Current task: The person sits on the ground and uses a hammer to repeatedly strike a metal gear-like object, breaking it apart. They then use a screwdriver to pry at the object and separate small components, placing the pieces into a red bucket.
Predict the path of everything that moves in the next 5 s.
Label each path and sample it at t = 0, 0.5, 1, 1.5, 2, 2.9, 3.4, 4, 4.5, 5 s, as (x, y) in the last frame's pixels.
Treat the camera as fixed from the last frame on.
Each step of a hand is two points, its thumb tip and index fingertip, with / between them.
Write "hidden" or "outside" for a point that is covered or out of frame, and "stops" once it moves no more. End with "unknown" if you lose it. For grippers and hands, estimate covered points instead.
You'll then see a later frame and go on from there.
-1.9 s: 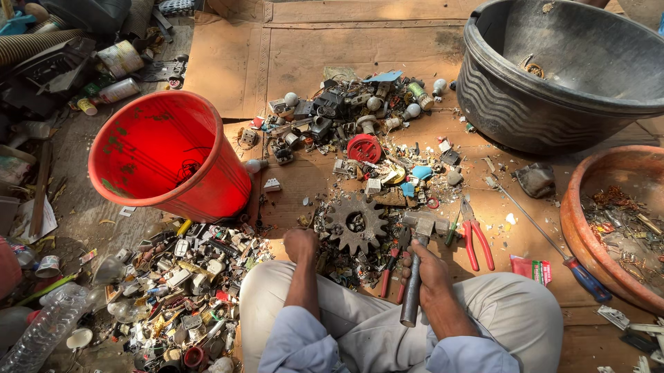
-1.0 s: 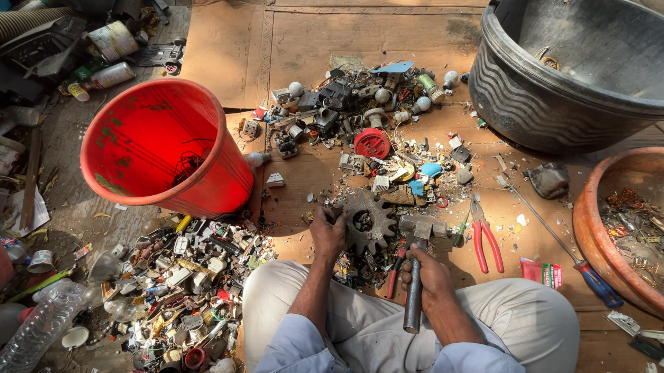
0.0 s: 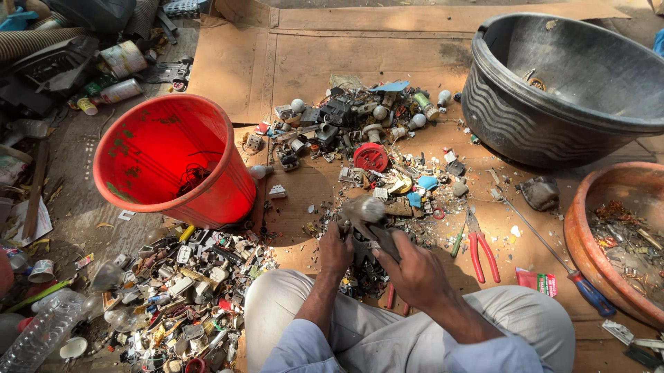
metal hammer: (382, 236) (394, 233) (420, 238) (411, 240) (419, 272) (391, 249) (421, 266) (412, 267) stops
small dark electrical component: (343, 227) (346, 228) (345, 230) (331, 224) (333, 223) (349, 231) (309, 224) (342, 230) (329, 214) (329, 215)
left hand: (351, 232)/(344, 224) (352, 231)/(347, 224) (351, 233)/(345, 227) (342, 225)/(336, 228) (343, 224)/(336, 225) (353, 236)/(349, 224) (321, 224)/(315, 225) (343, 235)/(341, 231) (335, 215)/(333, 209) (334, 222)/(330, 203)
right hand: (378, 252)/(388, 240) (382, 248)/(385, 239) (397, 249)/(396, 241) (404, 251)/(410, 248) (410, 272)/(409, 280) (381, 262)/(394, 255) (412, 263)/(407, 265) (403, 265)/(401, 272) stops

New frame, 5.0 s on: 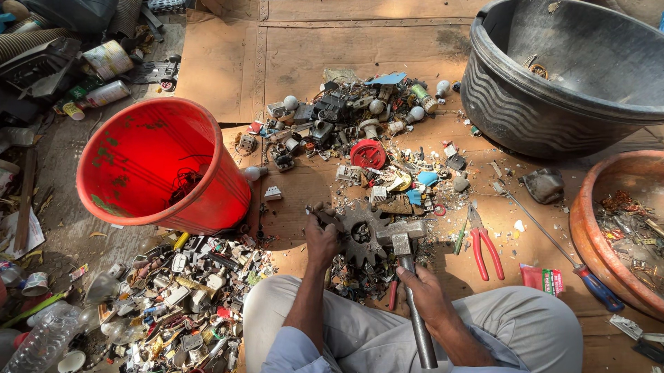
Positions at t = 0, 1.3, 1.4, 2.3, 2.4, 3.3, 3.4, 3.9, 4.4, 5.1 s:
metal hammer: (409, 269) (408, 270) (408, 270) (388, 239) (384, 236) (413, 240) (409, 243) (404, 246) (387, 237) (394, 238)
small dark electrical component: (325, 218) (336, 220) (335, 219) hidden hidden (339, 220) (341, 221) (349, 220) hidden hidden
left hand: (330, 226)/(326, 205) (340, 229)/(341, 213) (341, 229)/(342, 214) (346, 234)/(353, 213) (347, 232)/(353, 210) (342, 229)/(342, 217) (342, 230)/(343, 213) (346, 231)/(348, 211) (343, 237)/(351, 215) (345, 240)/(351, 218)
right hand: (400, 268)/(398, 275) (400, 268)/(398, 274) (399, 268)/(397, 274) (384, 251)/(394, 240) (378, 248)/(386, 237) (402, 247)/(405, 252) (398, 250)/(401, 254) (393, 252)/(396, 251) (383, 249)/(395, 238) (390, 255)/(397, 248)

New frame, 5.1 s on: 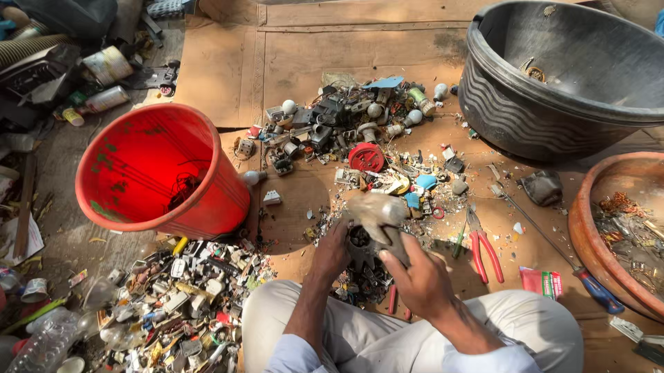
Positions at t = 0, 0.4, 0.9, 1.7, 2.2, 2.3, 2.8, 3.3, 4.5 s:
metal hammer: (392, 240) (379, 247) (404, 255) (401, 257) (399, 257) (400, 257) (398, 259) (368, 238) (367, 241)
small dark electrical component: hidden hidden (312, 230) (331, 234) (332, 234) (332, 234) (336, 237) (340, 239) (336, 236)
left hand: (344, 242)/(350, 220) (351, 238)/(352, 217) (315, 224)/(306, 212) (336, 233)/(334, 232) (336, 234)/(336, 231) (336, 235)/(336, 231) (340, 234)/(337, 234) (342, 239)/(341, 231) (341, 235)/(339, 227)
right hand: (388, 257)/(396, 250) (376, 258)/(381, 244) (394, 247)/(396, 252) (392, 248)/(393, 253) (391, 248)/(391, 254) (391, 248)/(391, 254) (389, 251)/(388, 255) (366, 254)/(376, 231) (366, 258)/(374, 240)

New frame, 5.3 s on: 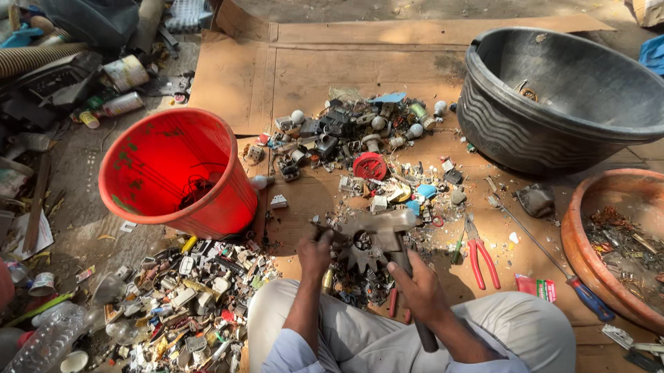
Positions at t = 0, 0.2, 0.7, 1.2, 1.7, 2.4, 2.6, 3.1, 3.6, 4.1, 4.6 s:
metal hammer: (399, 259) (411, 277) (402, 282) (402, 282) (404, 271) (420, 244) (387, 243) (385, 247) (385, 249) (417, 265) (407, 275)
small dark electrical component: (325, 234) (320, 234) (338, 238) (348, 239) (352, 239) (352, 237) hidden hidden hidden (316, 227) (326, 237)
left hand: (329, 234)/(330, 232) (324, 229)/(323, 229) (344, 235)/(340, 234) (348, 240)/(353, 231) (345, 238)/(352, 241) (346, 241)/(353, 236) (349, 239)/(357, 236) (351, 241)/(357, 238) (346, 245)/(357, 231) (319, 226)/(320, 219) (320, 254)/(316, 256)
right hand: (392, 266)/(391, 264) (401, 271)/(402, 283) (394, 274)/(393, 281) (394, 273)/(394, 283) (393, 273)/(397, 281) (407, 257)/(416, 256) (388, 260)/(399, 250) (388, 266)/(398, 252) (385, 261)/(394, 252) (408, 264)/(406, 271) (397, 277)/(409, 274)

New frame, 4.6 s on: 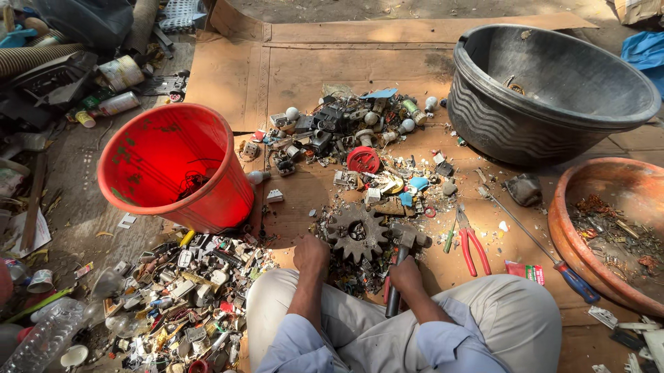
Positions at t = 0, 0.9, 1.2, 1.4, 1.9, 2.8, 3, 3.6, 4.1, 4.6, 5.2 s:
small dark electrical component: (323, 225) (344, 245) (356, 264) (363, 273) (363, 279) (326, 255) (324, 252) (324, 252) (326, 254) stops
left hand: (317, 242)/(313, 244) (335, 234)/(353, 235) (343, 250)/(361, 253) (353, 261)/(366, 272) (357, 265)/(364, 277) (316, 245)/(334, 245) (312, 241)/(329, 240) (316, 238)/(325, 240) (313, 236)/(324, 244) (316, 236)/(328, 244) (318, 237)/(330, 242)
right hand: (393, 264)/(403, 260) (380, 252)/(382, 242) (370, 271)/(369, 259) (369, 276)/(369, 267) (367, 286)/(369, 279) (410, 260)/(415, 257) (408, 266)/(413, 271) (358, 287)/(359, 278) (345, 282)/(346, 269) stops

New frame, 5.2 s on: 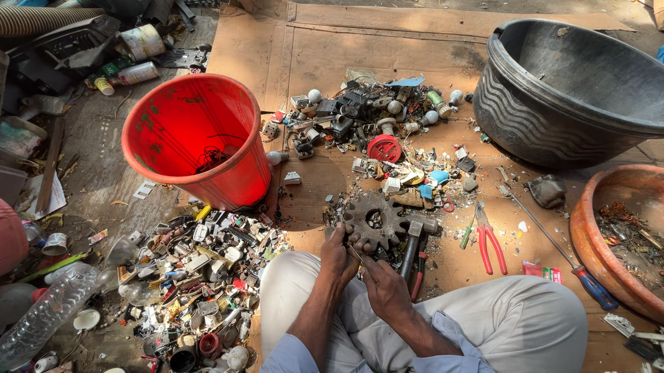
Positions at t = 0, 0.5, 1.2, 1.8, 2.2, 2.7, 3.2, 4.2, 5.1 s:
small dark electrical component: (349, 239) (350, 242) (342, 242) (342, 242) (345, 243) (347, 244) (346, 242) (369, 257) (366, 262)
left hand: (337, 223)/(349, 229) (340, 225)/(351, 234) (329, 224)/(341, 233) (339, 232)/(342, 235) (343, 236)/(346, 235) (342, 235)/(350, 231) (338, 230)/(350, 225) (367, 241)/(375, 252) (371, 248)/(372, 258)
right hand: (363, 271)/(362, 254) (362, 273)/(360, 261) (360, 270)/(359, 259) (357, 271)/(356, 261) (356, 271)/(354, 259) (360, 264)/(352, 259) (364, 268)/(364, 256) (384, 245)/(386, 243) (390, 255)/(384, 249)

